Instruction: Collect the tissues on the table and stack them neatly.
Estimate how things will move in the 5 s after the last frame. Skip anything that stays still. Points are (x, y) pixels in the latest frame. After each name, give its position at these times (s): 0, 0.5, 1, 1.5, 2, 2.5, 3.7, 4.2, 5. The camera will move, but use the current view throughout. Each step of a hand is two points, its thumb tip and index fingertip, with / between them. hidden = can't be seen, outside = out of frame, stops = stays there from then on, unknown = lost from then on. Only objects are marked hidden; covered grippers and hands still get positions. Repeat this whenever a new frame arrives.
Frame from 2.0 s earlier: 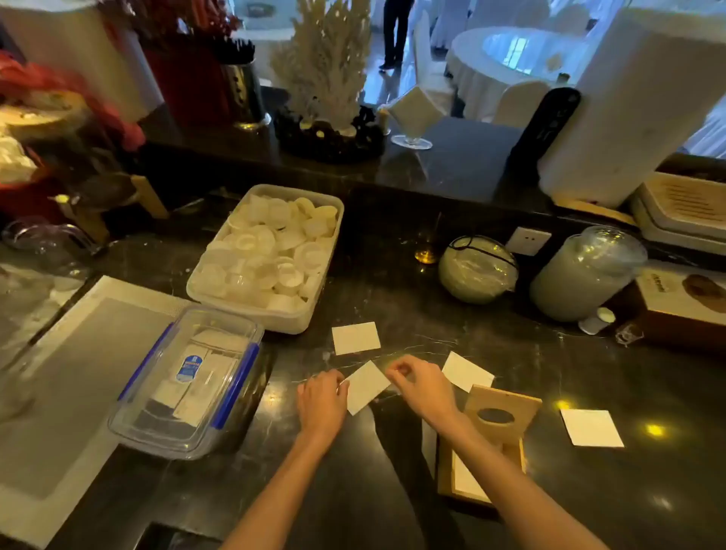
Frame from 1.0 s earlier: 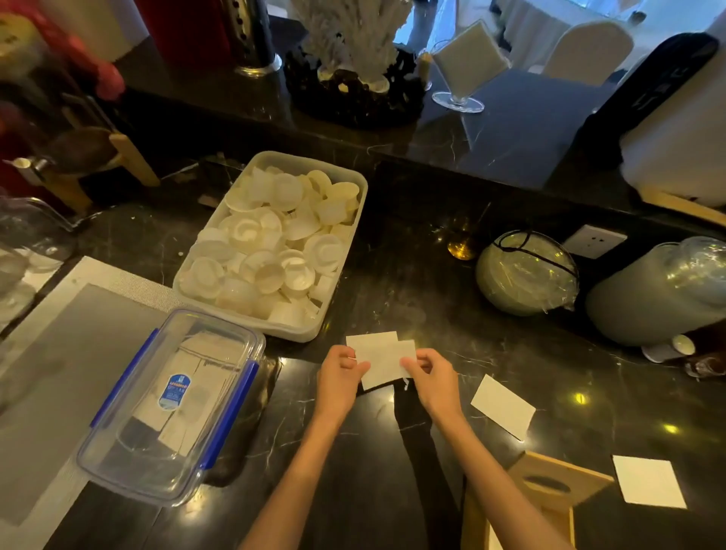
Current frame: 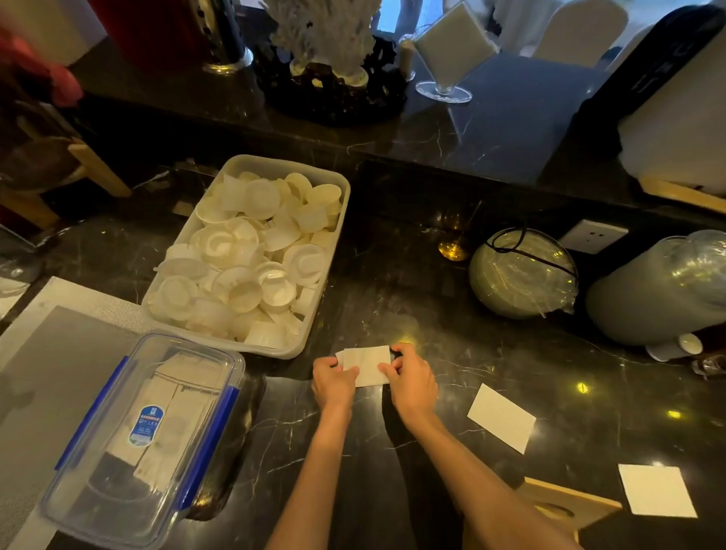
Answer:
white folded tissue: (366, 365) (371, 365) (529, 380) (509, 415) (514, 418) (674, 446) outside outside outside
white folded tissue: (501, 417) (501, 417) (501, 417) (506, 432) hidden hidden hidden hidden hidden
left hand: (355, 370)/(334, 361) (377, 373)/(367, 344) (509, 377)/(508, 354) (488, 408)/(482, 388) (499, 417)/(501, 403) (665, 450)/(654, 421) outside outside outside
right hand: (381, 363)/(392, 347) (385, 374)/(411, 341) (555, 402)/(568, 365) (532, 436)/(530, 407) (534, 437)/(530, 409) (693, 484)/(691, 464) outside outside outside

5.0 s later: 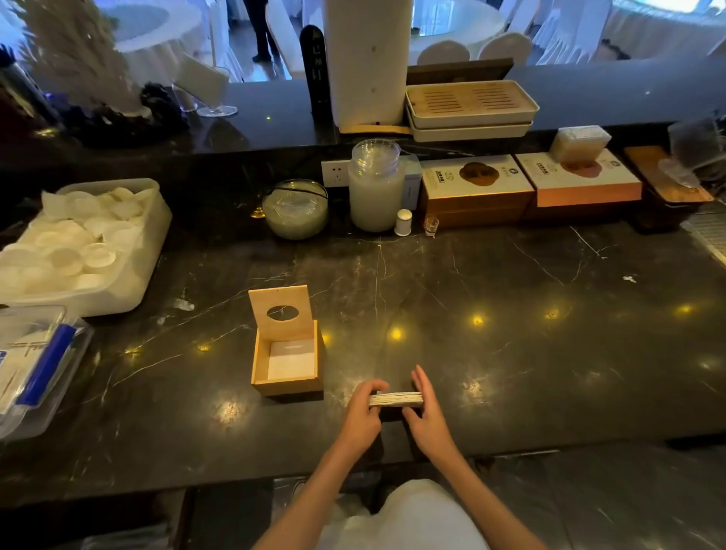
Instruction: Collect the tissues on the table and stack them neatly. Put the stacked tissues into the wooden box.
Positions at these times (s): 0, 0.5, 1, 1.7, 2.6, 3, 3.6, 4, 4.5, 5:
white folded tissue: (396, 399) (400, 402) (401, 416) (372, 390) (286, 350) (286, 371) stops
left hand: (377, 407)/(388, 390) (384, 408)/(391, 398) (390, 417)/(395, 409) (351, 371)/(346, 338) (255, 358)/(262, 342) (257, 359)/(264, 340) stops
right hand: (406, 412)/(416, 369) (419, 407)/(413, 381) (417, 424)/(412, 397) (380, 397)/(373, 377) (288, 336)/(282, 334) (292, 362)/(293, 364) (286, 363)/(289, 360) (281, 370)/(282, 361) (290, 363)/(285, 358) (284, 370)/(287, 350)

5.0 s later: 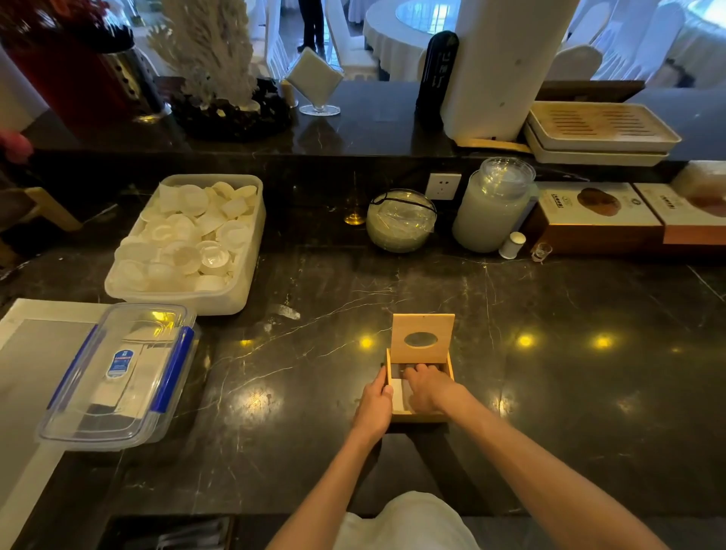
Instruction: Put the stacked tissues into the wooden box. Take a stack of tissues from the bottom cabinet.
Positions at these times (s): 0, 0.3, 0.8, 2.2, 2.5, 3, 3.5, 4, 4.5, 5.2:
white folded tissue: (400, 396) (398, 395) (401, 395) (417, 392) stops
thick stack of white tissues: hidden hidden hidden hidden hidden hidden (188, 490) (187, 484) (186, 503) outside
left hand: (392, 382)/(393, 359) (392, 384)/(393, 361) (394, 385)/(397, 364) (381, 509)/(351, 473) outside outside outside/(204, 544) (193, 476)/(196, 471) (202, 489)/(210, 484) outside
right hand: (413, 399)/(408, 375) (403, 397)/(406, 376) (407, 406)/(401, 373) (477, 514)/(477, 446) outside/(422, 526) outside outside (218, 469)/(220, 468) (224, 479)/(222, 493) outside/(273, 545)

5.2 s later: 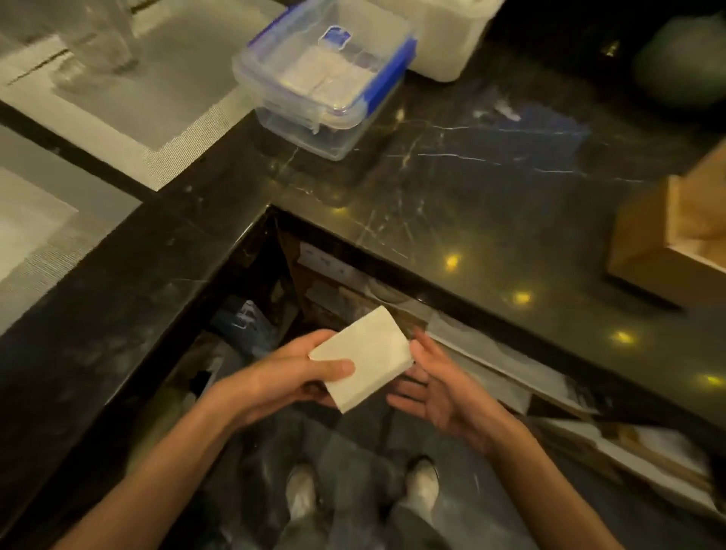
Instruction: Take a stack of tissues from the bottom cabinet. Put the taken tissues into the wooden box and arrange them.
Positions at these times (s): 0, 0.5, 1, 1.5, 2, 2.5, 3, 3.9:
thick stack of white tissues: (362, 358) outside outside (595, 229) (588, 223) (590, 219) (654, 202) outside
left hand: (360, 373)/(358, 347) (535, 545)/(542, 452) (598, 273)/(657, 223) (543, 259)/(555, 227) (527, 257)/(544, 218) (534, 249)/(541, 216) (599, 209)/(574, 211) (712, 206)/(680, 193)
right hand: (406, 348)/(415, 329) outside/(632, 383) (639, 300)/(662, 238) (567, 272)/(580, 231) (559, 272)/(586, 222) (566, 266)/(576, 231) (643, 233)/(612, 221) outside

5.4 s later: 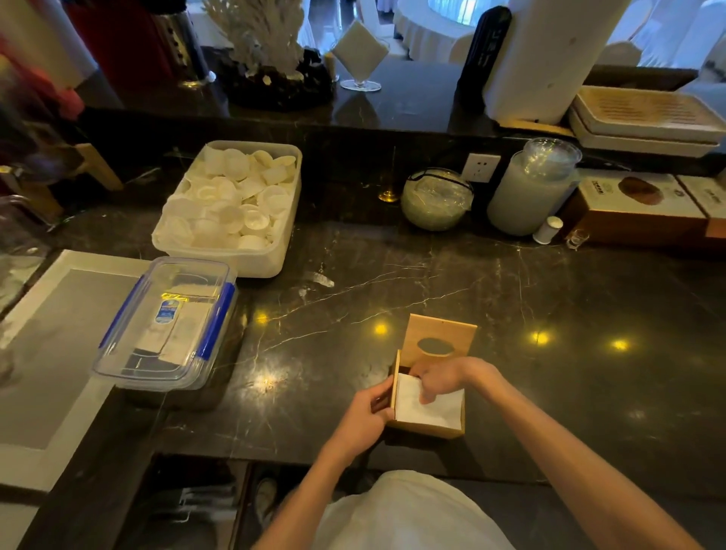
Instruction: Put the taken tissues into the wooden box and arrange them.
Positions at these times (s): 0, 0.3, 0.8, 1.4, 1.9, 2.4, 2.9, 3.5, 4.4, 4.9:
left hand: (390, 413)/(394, 376) (391, 413)/(391, 376) (391, 412)/(392, 375) (393, 413)/(394, 374) (391, 412)/(393, 373) (393, 411)/(394, 375) (393, 414)/(395, 378) (404, 406)/(413, 388) (399, 394)/(399, 381) (402, 380)/(415, 371)
right hand: (419, 399)/(409, 379) (416, 399)/(411, 388) (414, 399)/(411, 389) (411, 401)/(410, 386) (413, 393)/(414, 392) (409, 397)/(415, 393) (400, 434)/(402, 389) (424, 420)/(437, 379) (419, 403)/(440, 390) (445, 378)/(447, 378)

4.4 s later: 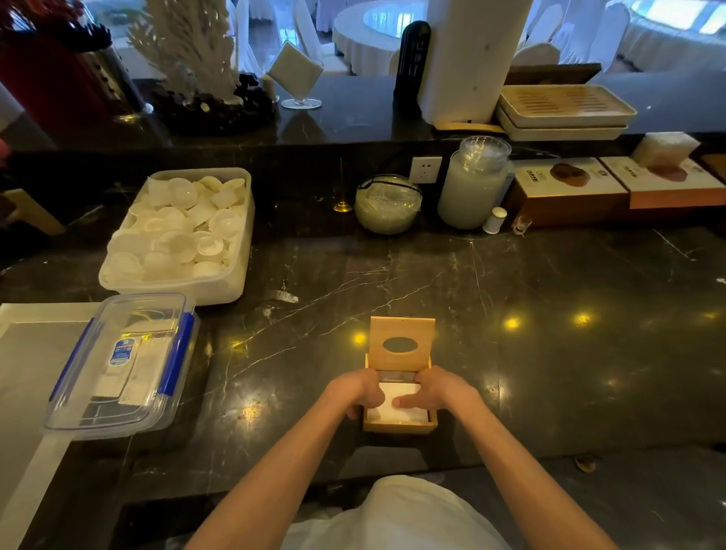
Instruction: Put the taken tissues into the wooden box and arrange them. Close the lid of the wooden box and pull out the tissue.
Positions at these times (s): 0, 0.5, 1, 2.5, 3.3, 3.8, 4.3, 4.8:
thick stack of white tissues: (398, 404) (397, 403) (397, 403) (388, 390) (397, 390) (398, 391) (400, 386) (398, 383)
left hand: (372, 398)/(372, 385) (372, 383)/(384, 372) (356, 343)/(385, 365) (375, 390)/(382, 384) (386, 383)/(395, 374) (391, 385)/(397, 386) (395, 375)/(400, 372) (392, 373)/(394, 377)
right hand: (392, 403)/(412, 387) (412, 374)/(416, 374) (448, 351)/(418, 358) (390, 387)/(390, 383) (409, 400)/(407, 399) (410, 402)/(408, 399) (401, 393)/(396, 385) (403, 382)/(406, 393)

